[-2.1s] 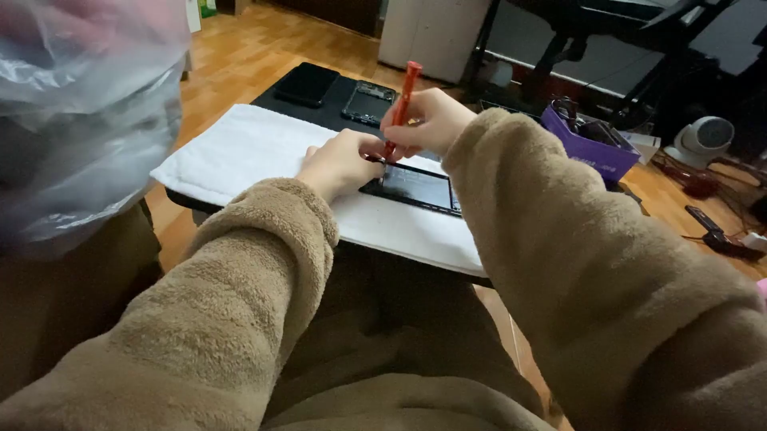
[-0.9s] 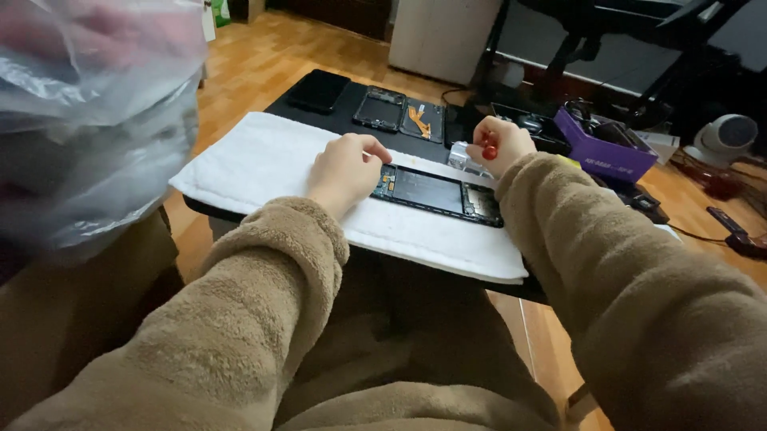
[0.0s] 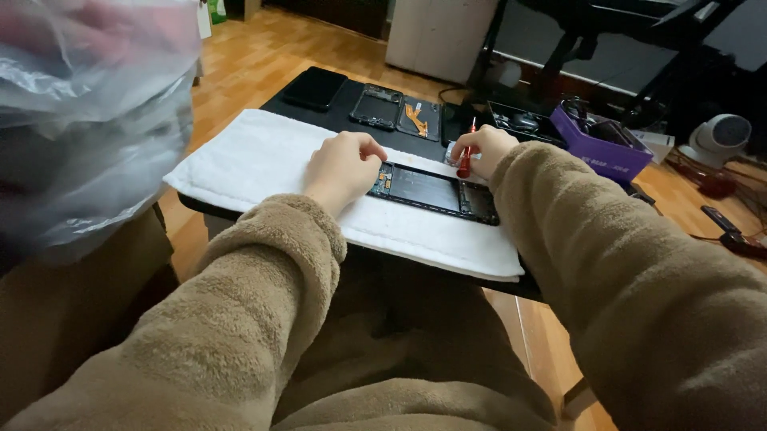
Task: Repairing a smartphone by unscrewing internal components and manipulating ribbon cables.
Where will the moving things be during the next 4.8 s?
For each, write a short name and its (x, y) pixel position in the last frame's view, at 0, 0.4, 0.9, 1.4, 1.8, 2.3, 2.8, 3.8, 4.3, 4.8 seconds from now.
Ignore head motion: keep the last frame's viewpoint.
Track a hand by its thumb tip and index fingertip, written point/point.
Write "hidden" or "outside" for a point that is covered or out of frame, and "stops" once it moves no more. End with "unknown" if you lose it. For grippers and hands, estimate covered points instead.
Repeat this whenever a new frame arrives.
red precision screwdriver: (467, 152) (464, 150) (465, 148) (467, 148) (467, 149) (466, 152) (466, 147) (468, 147) (479, 147) (411, 138)
left hand: (369, 163)/(385, 161) (369, 163)/(386, 161) (369, 163)/(385, 160) (370, 163)/(384, 160) (371, 163)/(385, 161) (370, 164)/(386, 162) (371, 163)/(386, 162) (369, 164)/(386, 161) (370, 164)/(386, 162) (397, 141)/(405, 133)
right hand: (471, 160)/(455, 160) (461, 172)/(452, 163) (462, 173)/(456, 161) (459, 169)/(455, 160) (458, 170)/(455, 161) (458, 169)/(455, 163) (457, 175)/(456, 161) (465, 164)/(459, 160) (471, 149)/(463, 143) (396, 138)/(386, 130)

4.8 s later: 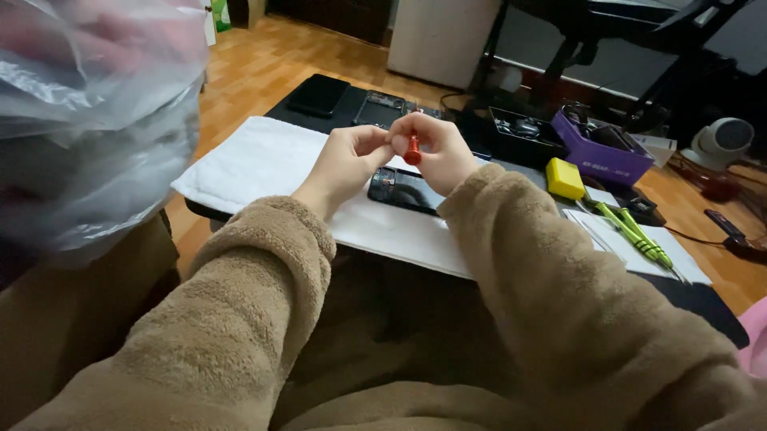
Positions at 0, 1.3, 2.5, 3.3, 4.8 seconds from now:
red precision screwdriver: (413, 145) (452, 75) (454, 126) stops
left hand: (400, 147)/(407, 140) (387, 145)/(392, 148) (387, 151)/(395, 148) (387, 155)/(393, 153) (392, 163)/(399, 161)
right hand: (398, 145)/(389, 136) (438, 65)/(411, 95) (451, 115)/(425, 127) (438, 111)/(425, 130) (444, 118)/(422, 133)

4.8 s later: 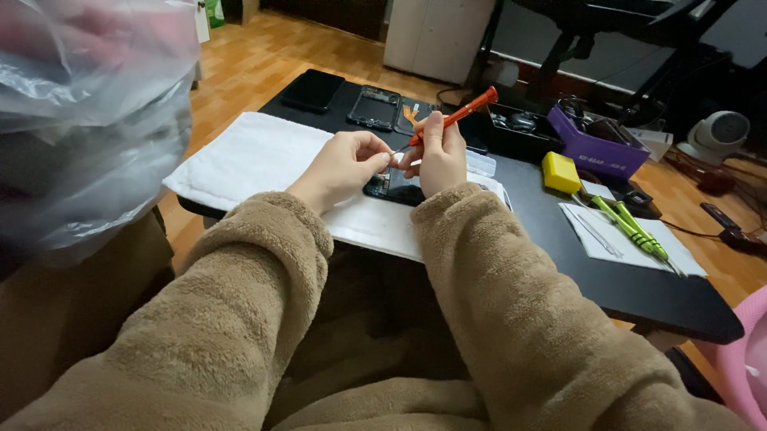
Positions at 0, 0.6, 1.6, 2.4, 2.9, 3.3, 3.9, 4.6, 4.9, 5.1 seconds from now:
red precision screwdriver: (448, 121) (446, 115) (443, 119) (439, 114) (436, 113) (437, 112) (440, 113) (420, 104) (412, 113) (408, 116)
left hand: (388, 159)/(396, 157) (388, 155)/(395, 154) (386, 162)/(394, 160) (388, 167)/(395, 162) (388, 169)/(396, 165) (391, 170)/(396, 165) (392, 167)/(395, 163) (385, 167)/(395, 165) (372, 172)/(391, 174) (369, 174)/(389, 176)
right hand: (441, 112)/(418, 128) (441, 117)/(430, 114) (421, 112)/(424, 125) (423, 112)/(418, 120) (422, 113)/(414, 121) (424, 112)/(416, 120) (421, 111)/(417, 121) (402, 115)/(408, 118) (396, 127)/(401, 126) (394, 133)/(395, 133)

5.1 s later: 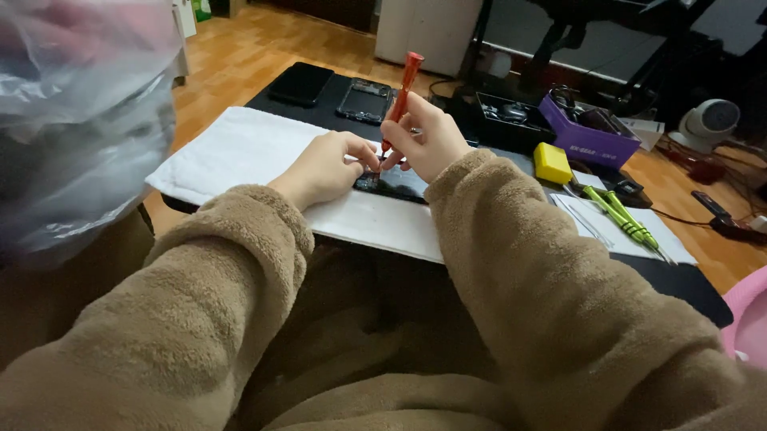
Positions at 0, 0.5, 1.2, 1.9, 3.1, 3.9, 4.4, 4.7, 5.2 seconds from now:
left hand: (360, 168)/(380, 170) (369, 170)/(384, 170) (368, 173)/(384, 171) (367, 171)/(383, 170) (378, 172)/(388, 167) stops
right hand: (383, 126)/(384, 126) (381, 128)/(386, 128) (384, 129)/(388, 126) (386, 131)/(386, 128) (368, 128)/(390, 143) (380, 131)/(383, 132) (378, 132)/(379, 115) (382, 135)/(390, 132) (374, 136)/(376, 118)

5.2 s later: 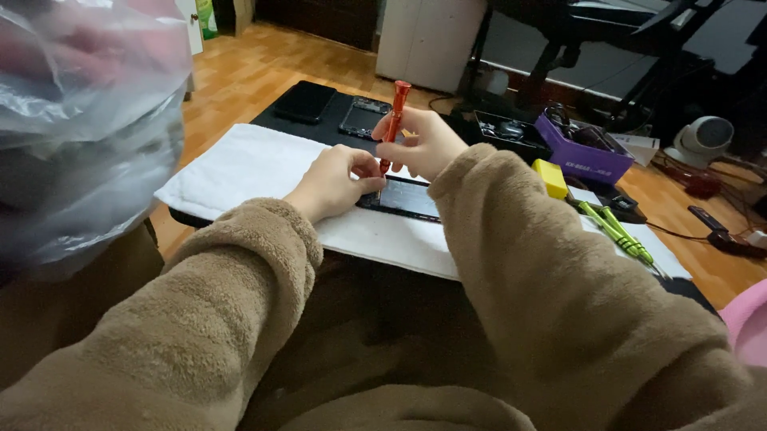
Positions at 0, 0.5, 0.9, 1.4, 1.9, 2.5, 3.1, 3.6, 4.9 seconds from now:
left hand: (382, 186)/(384, 179) (389, 184)/(387, 180) (385, 185)/(383, 183) (386, 187)/(385, 182) (384, 184)/(390, 184) (391, 172)/(400, 154) (378, 162)/(397, 160) (391, 166)/(404, 160) (393, 169)/(401, 162)
right hand: (375, 152)/(378, 135) (372, 142)/(391, 148) (384, 153)/(375, 143) (372, 152)/(394, 156) (383, 149)/(385, 147) (366, 142)/(391, 150) (381, 146)/(387, 144) (366, 149)/(383, 149) (369, 149)/(391, 156)

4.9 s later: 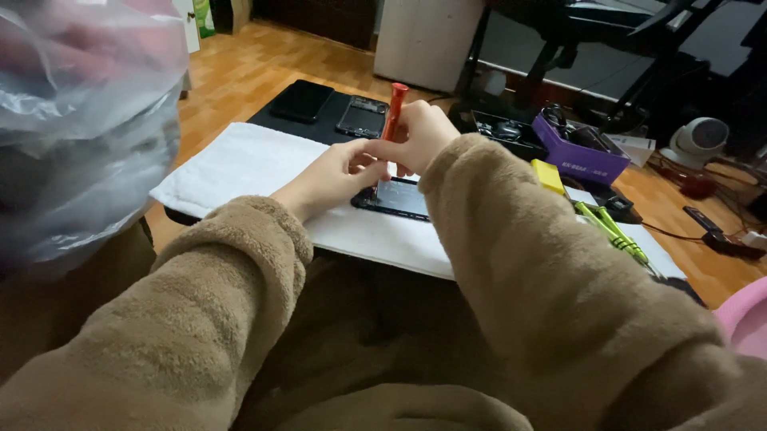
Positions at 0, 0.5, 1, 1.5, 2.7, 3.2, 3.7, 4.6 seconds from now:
red precision screwdriver: (387, 135) (387, 136) (386, 133) (391, 136) (393, 136) (403, 128) stops
left hand: (390, 170)/(398, 163) (385, 168)/(396, 167) (391, 171)/(391, 158) (391, 171)/(394, 166) (386, 178)/(392, 171) (352, 177)/(373, 146) (365, 189)/(382, 157) (357, 185)/(392, 164)
right hand: (366, 151)/(387, 158) (384, 147)/(378, 130) (368, 142)/(383, 143) (376, 151)/(374, 143) (375, 153)/(374, 146) (386, 138)/(391, 142) (385, 145)/(387, 146) (382, 145)/(384, 147)

